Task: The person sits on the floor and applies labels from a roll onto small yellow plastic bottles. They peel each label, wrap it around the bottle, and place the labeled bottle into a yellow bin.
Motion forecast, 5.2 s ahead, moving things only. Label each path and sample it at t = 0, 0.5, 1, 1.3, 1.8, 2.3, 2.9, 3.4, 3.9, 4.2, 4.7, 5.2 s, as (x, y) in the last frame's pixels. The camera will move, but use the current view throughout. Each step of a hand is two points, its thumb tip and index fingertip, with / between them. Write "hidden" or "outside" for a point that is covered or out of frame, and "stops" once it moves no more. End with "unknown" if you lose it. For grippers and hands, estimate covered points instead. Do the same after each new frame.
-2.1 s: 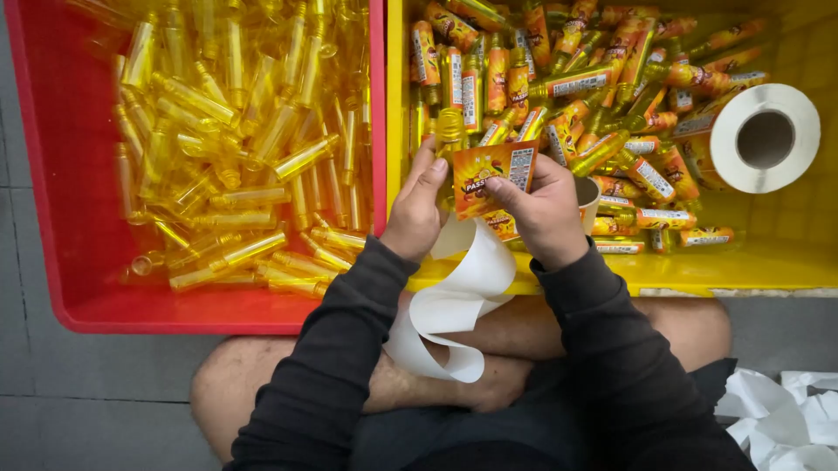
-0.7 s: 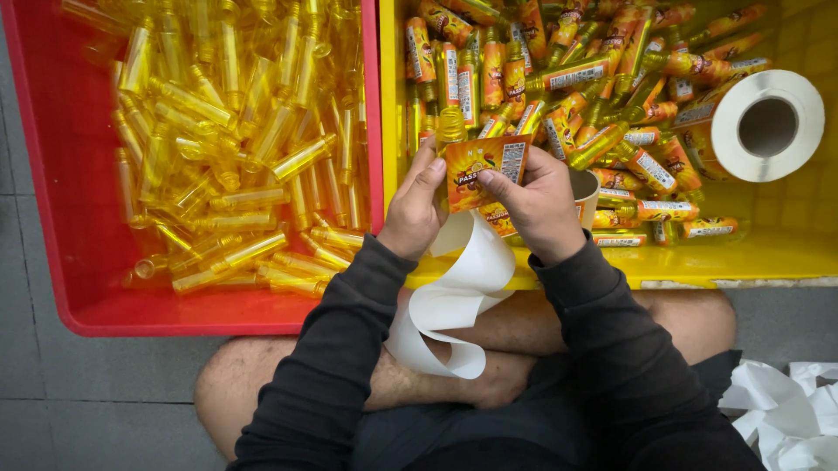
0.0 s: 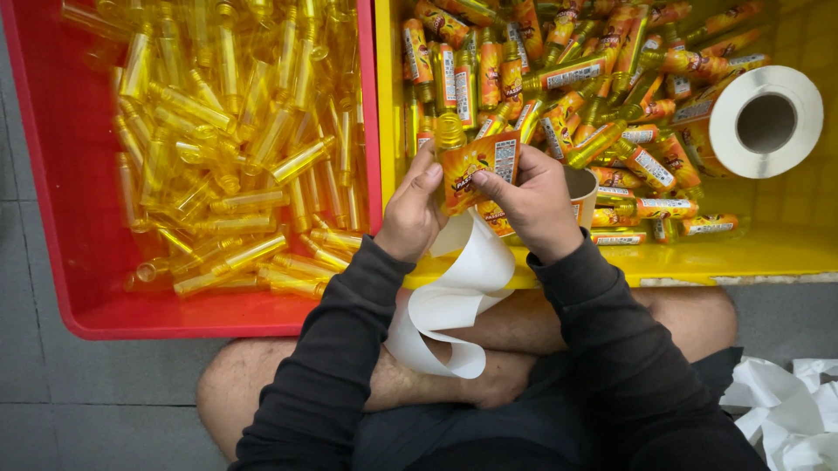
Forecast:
small yellow plastic bottle: (452, 157) (453, 156) (454, 160) (453, 161) (462, 157) (467, 158) (467, 150) (463, 148) (448, 157) (438, 163) (438, 155) (434, 155)
orange printed label: (479, 171) (478, 165) (477, 166) (475, 164) (473, 159) (476, 157) (473, 152) (470, 150) (452, 162) (442, 170) (435, 159) (429, 160)
left hand: (434, 169)/(455, 129) (472, 203)/(466, 149) (452, 170)/(466, 141) (455, 172)/(457, 138) (471, 187)/(468, 138) (476, 195)/(470, 149) (465, 177)/(462, 148) (465, 177)/(457, 145) (445, 171)/(432, 134) (419, 159)/(419, 134) (449, 170)/(424, 135) (452, 161)/(427, 136)
right hand: (479, 178)/(483, 159) (480, 175)/(485, 156) (479, 170)/(487, 153) (478, 168)/(485, 146) (489, 157)/(504, 131) (488, 155)/(507, 130) (488, 154)/(508, 133) (482, 159)/(505, 134) (462, 179)/(472, 154) (452, 192)/(455, 156) (460, 184)/(458, 150) (459, 185)/(462, 152)

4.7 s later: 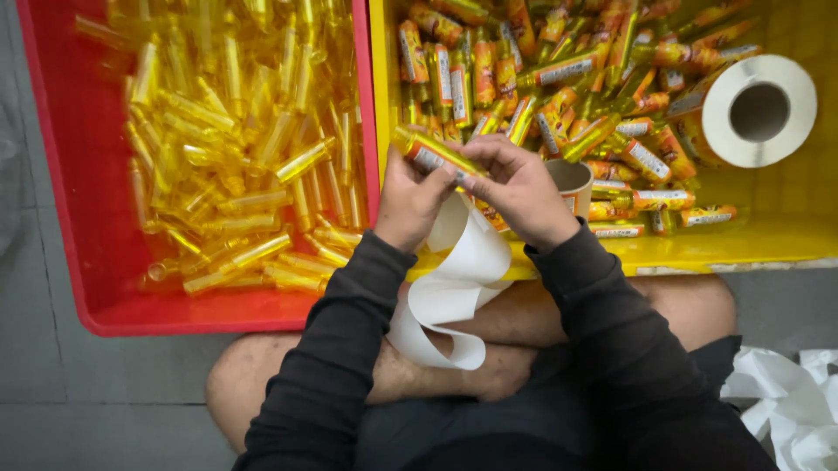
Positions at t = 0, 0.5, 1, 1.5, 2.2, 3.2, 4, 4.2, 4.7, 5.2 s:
small yellow plastic bottle: (439, 154) (435, 154) (491, 91) (482, 144) stops
orange printed label: (436, 158) (430, 159) (492, 95) (480, 148) stops
strip of labels on white backing: (469, 264) (469, 264) (470, 269) (452, 347) (477, 335) (484, 321) (494, 287) (481, 290) (476, 300) (414, 291)
orange printed label: hidden hidden hidden hidden (460, 390) (482, 344) (476, 341) (484, 352) (701, 252) (312, 287)
left hand: (450, 169)/(425, 136) (453, 160)/(428, 136) (479, 194)/(446, 143) (400, 368)/(433, 274) (446, 342)/(451, 309) (452, 333)/(444, 271) (462, 363)/(471, 320) (466, 373)/(490, 340) (411, 373)/(419, 292) (308, 306)/(248, 253)
right hand: (461, 183)/(459, 149) (461, 184)/(464, 151) (498, 144)/(538, 89) (499, 284)/(493, 214) (480, 311)/(487, 298) (455, 380)/(480, 340) (474, 368)/(473, 327) (488, 366)/(470, 335) (744, 313)/(717, 308) (359, 323)/(355, 259)

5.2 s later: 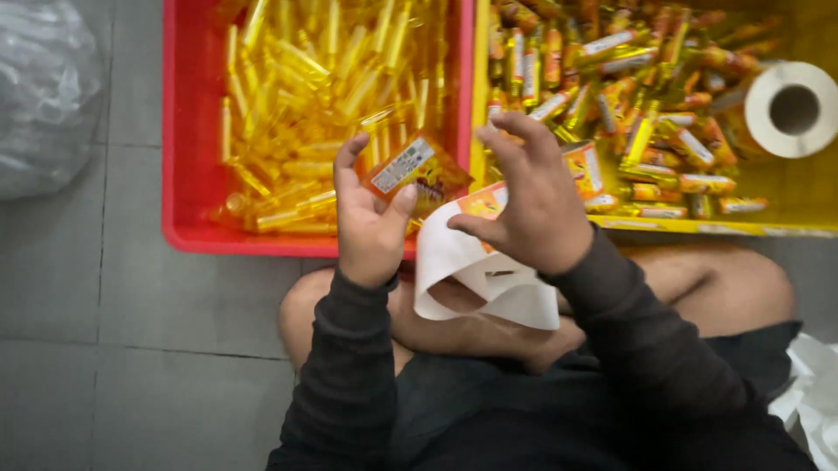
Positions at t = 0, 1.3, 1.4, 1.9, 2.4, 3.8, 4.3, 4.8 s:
small yellow plastic bottle: hidden (391, 203) (386, 203) (368, 133) (459, 123) (484, 119) stops
orange printed label: (416, 177) (619, 90) (612, 94) (611, 81) (562, 110) (521, 134) stops
left hand: (410, 196)/(365, 138) (383, 193)/(378, 182) (385, 202)/(379, 186) (390, 143)/(362, 114) (466, 117)/(453, 74) (488, 126)/(483, 87) (488, 134)/(484, 90) (497, 139)/(488, 92)
right hand: (452, 218)/(480, 130) (604, 107)/(617, 87) (602, 107)/(611, 87) (606, 92)/(602, 78) (562, 111)/(561, 110) (518, 144)/(518, 143) stops

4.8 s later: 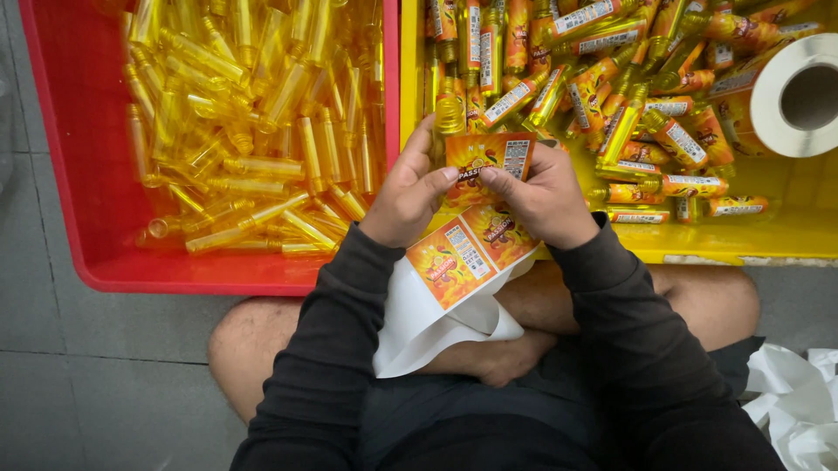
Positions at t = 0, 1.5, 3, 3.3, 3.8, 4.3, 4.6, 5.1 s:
small yellow plastic bottle: (453, 135) (458, 145) (462, 138) (464, 138) (461, 138) (464, 139) (469, 140) (474, 151)
left hand: (457, 181)/(451, 113) (482, 200)/(461, 110) (476, 191)/(473, 132) (474, 179)/(473, 129) (470, 178)/(471, 128) (472, 181)/(468, 126) (474, 185)/(471, 127) (481, 194)/(482, 135)
right hand: (486, 176)/(487, 175) (504, 148)/(500, 173) (509, 140)/(498, 151) (510, 139)/(502, 151) (510, 141)/(504, 143) (510, 141)/(504, 149) (510, 141)/(504, 151) (500, 148)/(497, 157)

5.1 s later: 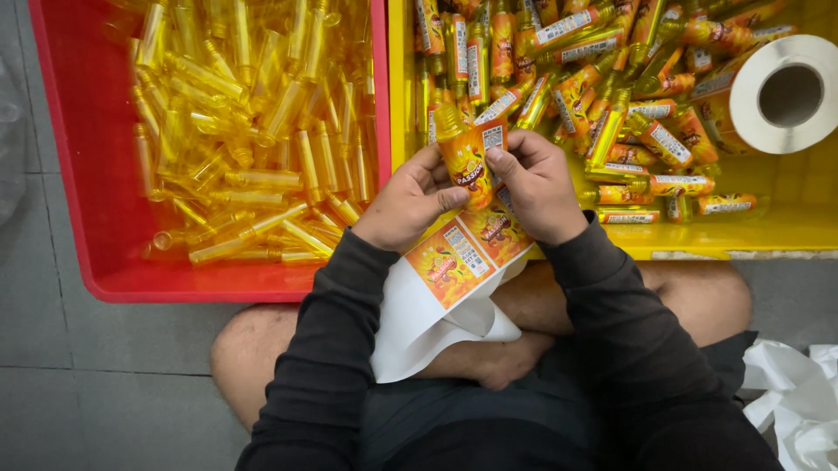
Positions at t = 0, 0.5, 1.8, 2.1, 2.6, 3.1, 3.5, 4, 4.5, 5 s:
strip of labels on white backing: (444, 275) (444, 275) (444, 275) (444, 275) (444, 275) (444, 275) (444, 275) (463, 280) (447, 268) (458, 270)
small yellow plastic bottle: (463, 156) (467, 149) (462, 154) (462, 155) (459, 154) (447, 159) (469, 134) (487, 126) stops
orange printed label: (473, 160) (473, 154) (465, 162) (465, 163) (460, 167) (451, 168) (473, 142) (487, 126) stops
orange printed label: (450, 263) (450, 263) (450, 263) (450, 263) (450, 263) (450, 263) (450, 263) (463, 286) (434, 280) (448, 273)
left hand: (472, 196)/(472, 140) (461, 185)/(458, 132) (481, 199)/(467, 129) (488, 210)/(461, 132) (466, 190)/(462, 137) (462, 166)/(456, 139) (451, 160)/(434, 113) (446, 271)/(462, 215) (419, 272)/(424, 211) (418, 299)/(433, 229)
right hand: (489, 152)/(487, 161) (489, 151)/(488, 160) (462, 190)/(481, 157) (470, 180)/(485, 152) (472, 176)/(485, 158) (453, 201)/(467, 145) (476, 167)/(495, 132) (565, 118)/(576, 110) (407, 317)/(430, 276) (415, 319)/(428, 290)

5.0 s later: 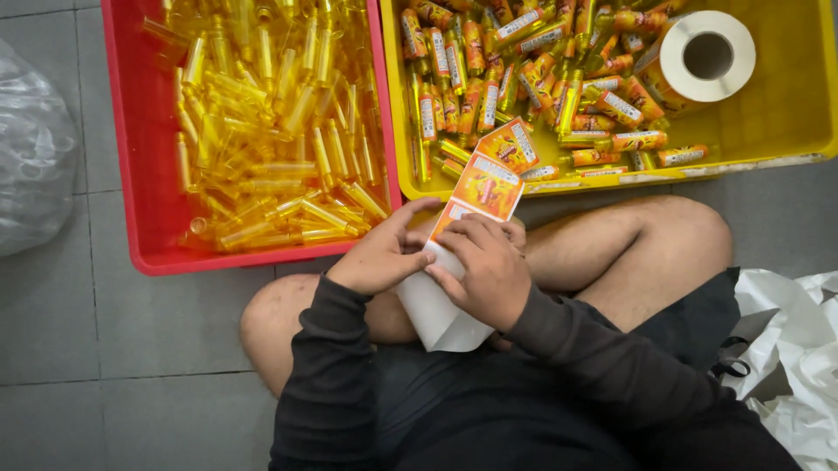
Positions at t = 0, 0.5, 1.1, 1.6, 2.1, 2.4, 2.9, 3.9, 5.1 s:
strip of labels on white backing: (461, 242) (471, 249) (482, 249) (455, 251) stops
orange printed label: (452, 229) (465, 243) (476, 252) (640, 127) (424, 204) (521, 120) (533, 95) (492, 121) (462, 139)
left hand: (428, 259)/(436, 200) (446, 274)/(471, 221) (461, 270)/(480, 218) (408, 241)/(399, 182) (407, 232)/(378, 159) (302, 161)/(278, 161) (286, 181)/(261, 188) (436, 150)/(422, 111) (423, 138)/(414, 106)
right hand: (427, 265)/(436, 238) (473, 264)/(470, 256) (483, 265)/(476, 261) (670, 144)/(657, 142) (444, 215)/(445, 166) (540, 122)/(544, 129) (549, 106)/(548, 100) (490, 136)/(502, 111) (458, 150)/(468, 127)

